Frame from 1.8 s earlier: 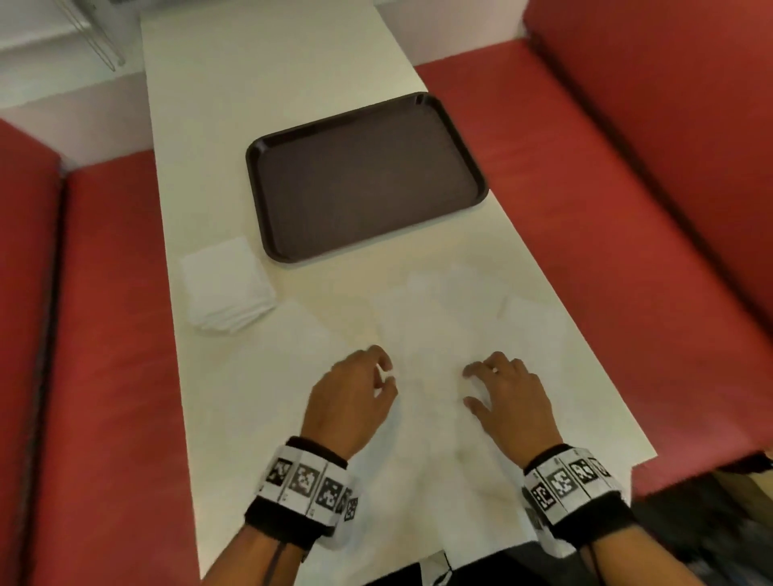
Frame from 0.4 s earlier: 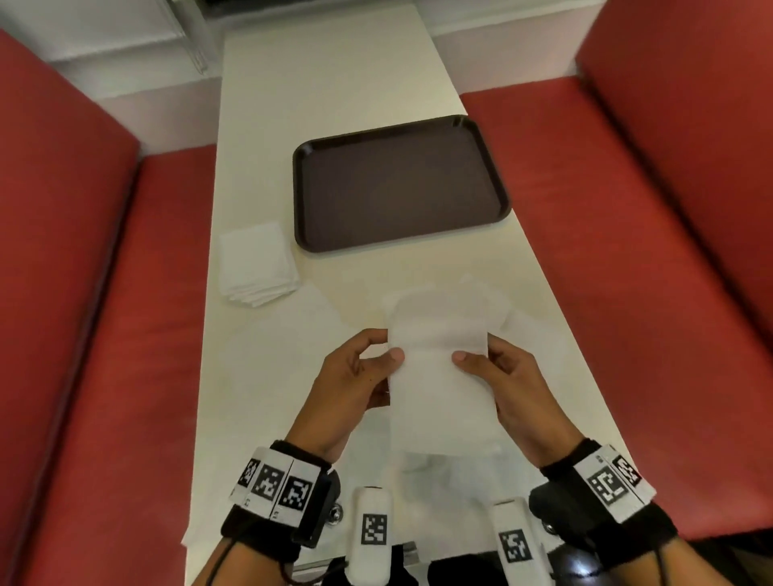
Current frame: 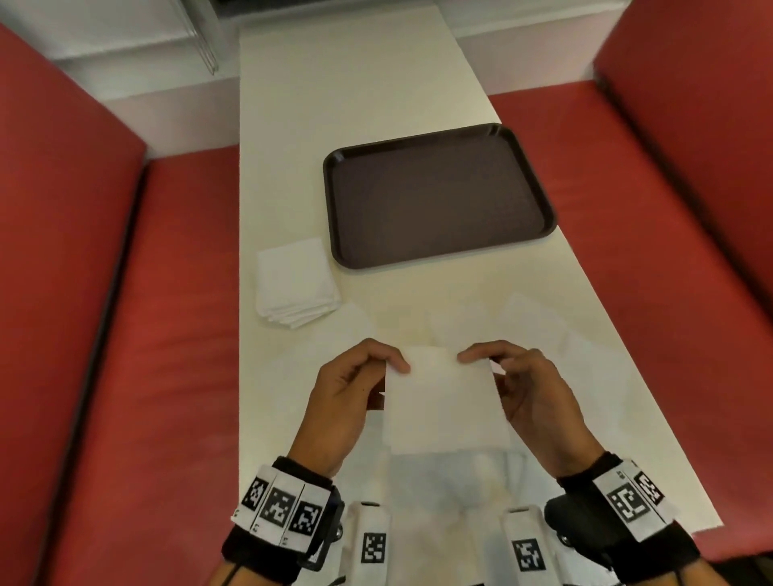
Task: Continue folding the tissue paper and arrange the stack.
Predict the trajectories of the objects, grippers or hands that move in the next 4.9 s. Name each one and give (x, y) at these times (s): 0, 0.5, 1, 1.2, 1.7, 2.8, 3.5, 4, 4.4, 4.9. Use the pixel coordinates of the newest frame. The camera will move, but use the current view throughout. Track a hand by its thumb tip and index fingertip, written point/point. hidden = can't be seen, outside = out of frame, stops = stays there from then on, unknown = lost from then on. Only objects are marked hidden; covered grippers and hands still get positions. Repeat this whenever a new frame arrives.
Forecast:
white tissue sheet: (444, 401) (329, 304) (299, 270) (294, 271) stops
white tissue sheet: hidden hidden hidden hidden hidden hidden (528, 347) (536, 331) (545, 394) (455, 390)
left hand: (381, 363)/(405, 371) (298, 310)/(295, 312) (275, 265)/(257, 271) (266, 259)/(240, 255) (252, 283)/(254, 290) (308, 317)/(303, 277) (502, 351)/(473, 343) (502, 336)/(506, 340) (508, 359)/(513, 352) (398, 353)/(429, 357)
right hand: (498, 358)/(466, 365) (392, 323)/(394, 302) (484, 346)/(483, 326) (404, 325)/(406, 301) (307, 247)/(324, 232) (547, 345)/(554, 315) (571, 388)/(583, 368) (583, 376)/(589, 352) (583, 357)/(555, 348) (515, 338)/(477, 348)

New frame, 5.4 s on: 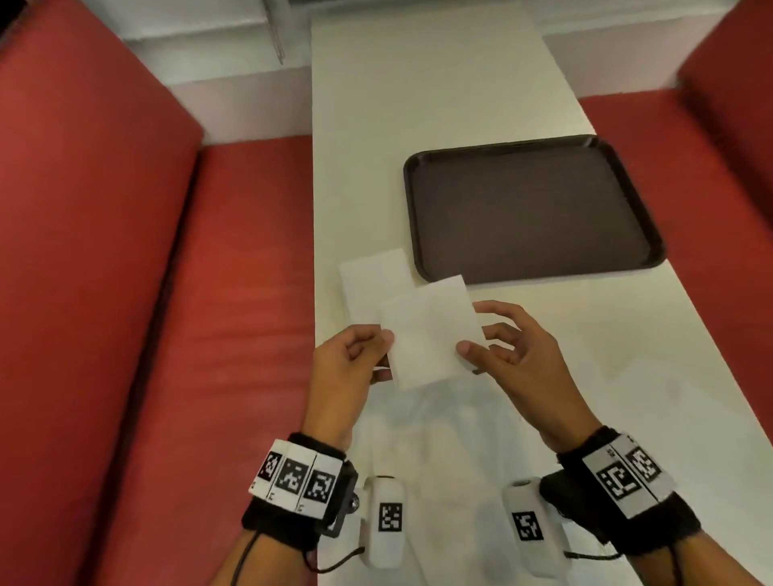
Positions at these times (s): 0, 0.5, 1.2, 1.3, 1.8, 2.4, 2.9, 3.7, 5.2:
white tissue sheet: (432, 331) (380, 289) (383, 292) (383, 292) (383, 292) (383, 292) (383, 292) (383, 292) hidden
white tissue sheet: hidden hidden hidden hidden hidden (673, 447) (733, 438) (563, 433) (382, 291)
left hand: (388, 335)/(392, 333) (348, 284)/(342, 294) (545, 470)/(542, 455) (561, 488)/(550, 460) (554, 487)/(541, 447) (578, 423)/(566, 408) outside (501, 414)/(553, 431) (377, 311)/(366, 310)
right hand: (463, 343)/(474, 308) (467, 329)/(471, 316) (615, 480)/(609, 441) (623, 470)/(614, 435) (635, 475)/(619, 445) outside/(745, 445) outside (628, 392)/(599, 366) (646, 422)/(652, 395)

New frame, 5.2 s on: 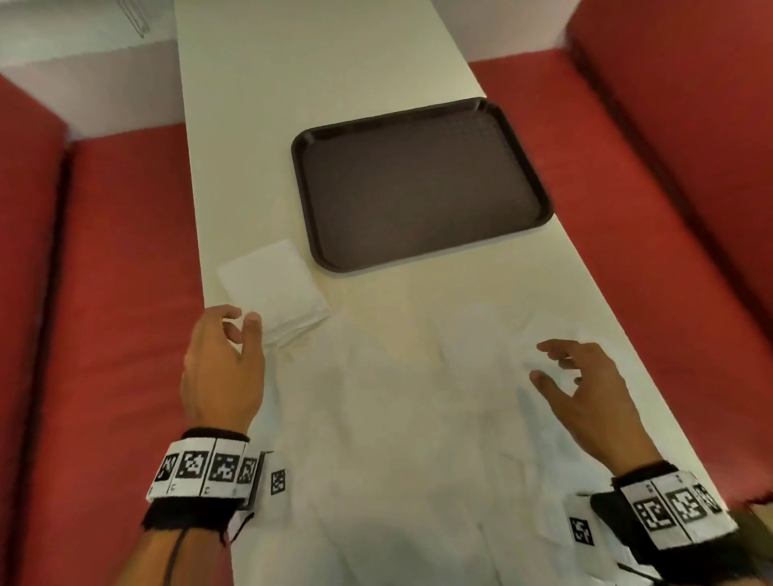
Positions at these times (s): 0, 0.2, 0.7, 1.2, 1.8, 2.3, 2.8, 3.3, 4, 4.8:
white tissue sheet: hidden (472, 357) (472, 357) (470, 350) (532, 360) (441, 374) (360, 349) (274, 284) (260, 283) (260, 283)
left hand: (250, 313)/(242, 313) (408, 391)/(407, 381) (490, 462)/(491, 428) (491, 459)/(494, 425) (490, 346)/(498, 344) (345, 364)/(381, 367) (301, 355)/(308, 348) (239, 284)/(234, 289) (398, 398)/(401, 398) (480, 457)/(468, 449)
right hand: (531, 374)/(535, 347) (580, 414)/(597, 376) (550, 406)/(561, 356) (504, 358)/(504, 351) (587, 324)/(591, 310) (494, 325)/(459, 330) (362, 313)/(365, 288) (370, 304)/(381, 275) (527, 432)/(528, 406) (533, 440)/(541, 417)

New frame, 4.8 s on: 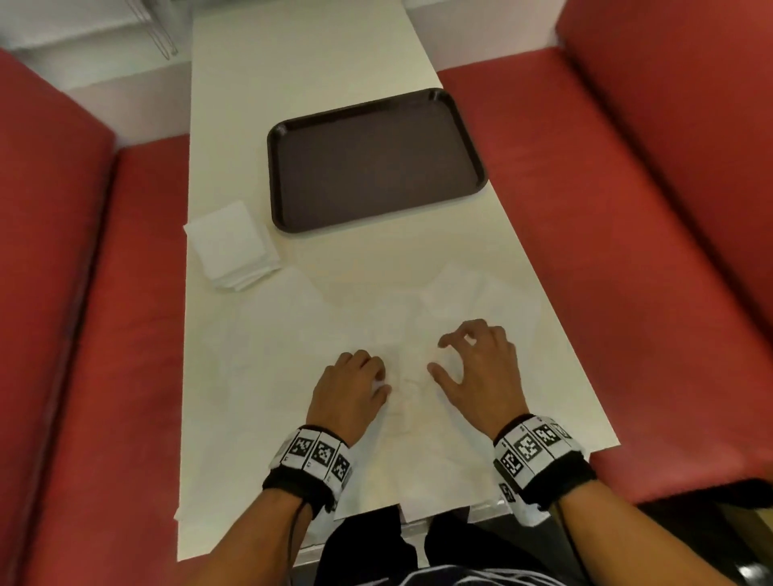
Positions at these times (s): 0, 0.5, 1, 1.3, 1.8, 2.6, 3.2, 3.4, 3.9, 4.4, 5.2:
white tissue sheet: (429, 344) (446, 340) (474, 278) (473, 305) (418, 331) (243, 249) (223, 238) (221, 232) (226, 239) stops
left hand: (389, 382)/(382, 377) (389, 381)/(381, 371) (390, 285)/(391, 260) (451, 305)/(450, 303) (415, 312)/(409, 303) (211, 252)/(214, 258) (197, 242)/(185, 252) (194, 239)/(184, 246) (201, 243)/(194, 257) (331, 321)/(332, 313) (403, 280)/(417, 279)
right hand: (432, 367)/(442, 349) (467, 357)/(478, 309) (493, 288)/(506, 219) (498, 274)/(516, 217) (427, 328)/(424, 306) (329, 245)/(326, 248) (399, 303)/(391, 304) (409, 307)/(400, 308) (417, 322)/(409, 322) (465, 336)/(480, 316) (501, 274)/(486, 261)

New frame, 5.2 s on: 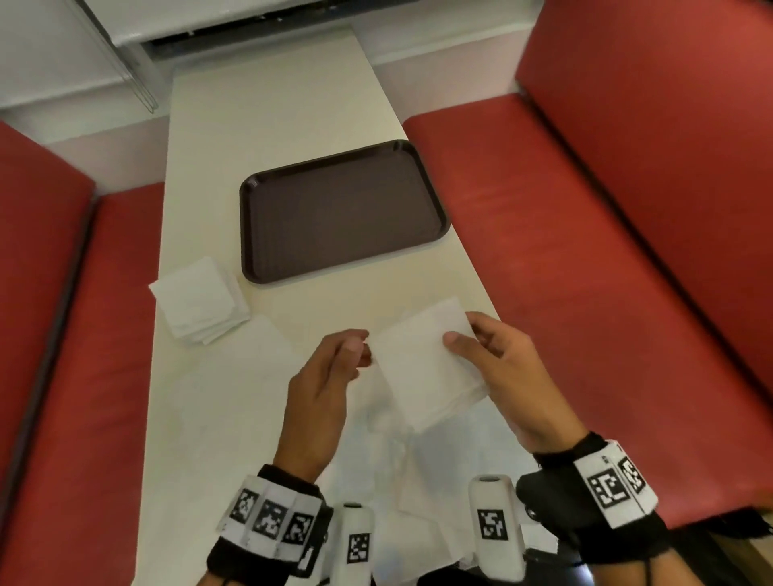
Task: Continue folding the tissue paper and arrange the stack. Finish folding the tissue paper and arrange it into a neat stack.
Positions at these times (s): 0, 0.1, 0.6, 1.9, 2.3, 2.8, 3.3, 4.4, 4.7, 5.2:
white tissue sheet: (429, 362) (428, 359) (382, 369) (213, 302) (211, 301) (219, 312) (218, 308) (219, 320) (203, 308) (204, 305)
left hand: (352, 346)/(371, 340) (366, 338)/(390, 340) (344, 363)/(341, 349) (178, 294)/(189, 270) (184, 291)/(190, 268) (184, 287)/(205, 267) (200, 288)/(214, 269) (200, 333)/(200, 313) (186, 320)/(177, 279) (181, 338)/(184, 280)
right hand: (448, 335)/(434, 321) (448, 333)/(442, 312) (405, 348)/(411, 323) (217, 273)/(221, 271) (184, 330)/(187, 289) (232, 349)/(203, 314) (184, 338)/(199, 319) (219, 349)/(219, 301) (214, 349)/(183, 275) (221, 344)/(181, 269)

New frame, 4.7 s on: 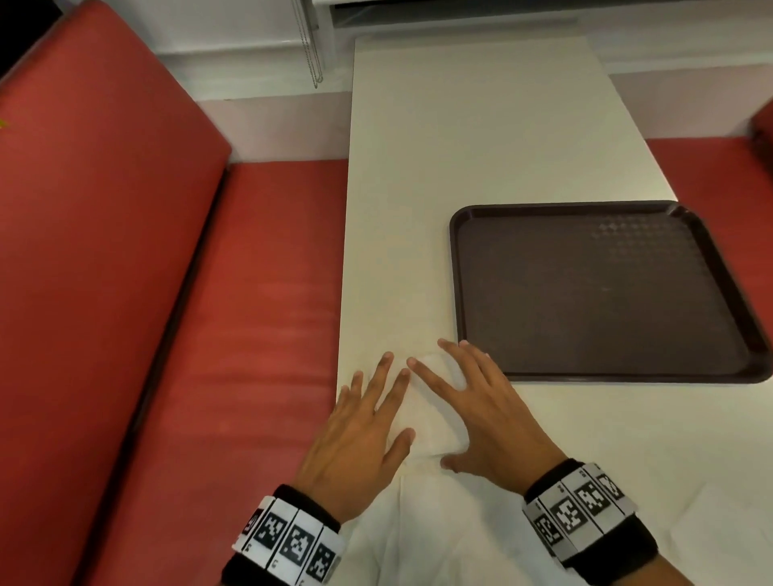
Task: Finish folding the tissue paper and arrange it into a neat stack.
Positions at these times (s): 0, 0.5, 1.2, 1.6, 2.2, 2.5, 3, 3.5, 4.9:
white tissue sheet: hidden hidden hidden outside outside outside (550, 585) outside (426, 371)
left hand: (415, 432)/(406, 366) (391, 444)/(412, 367) (463, 577)/(481, 532) outside outside outside outside outside (395, 407)/(396, 402)
right hand: (433, 473)/(415, 363) (438, 463)/(412, 351) outside/(645, 494) outside outside outside outside outside (551, 554)/(559, 520)

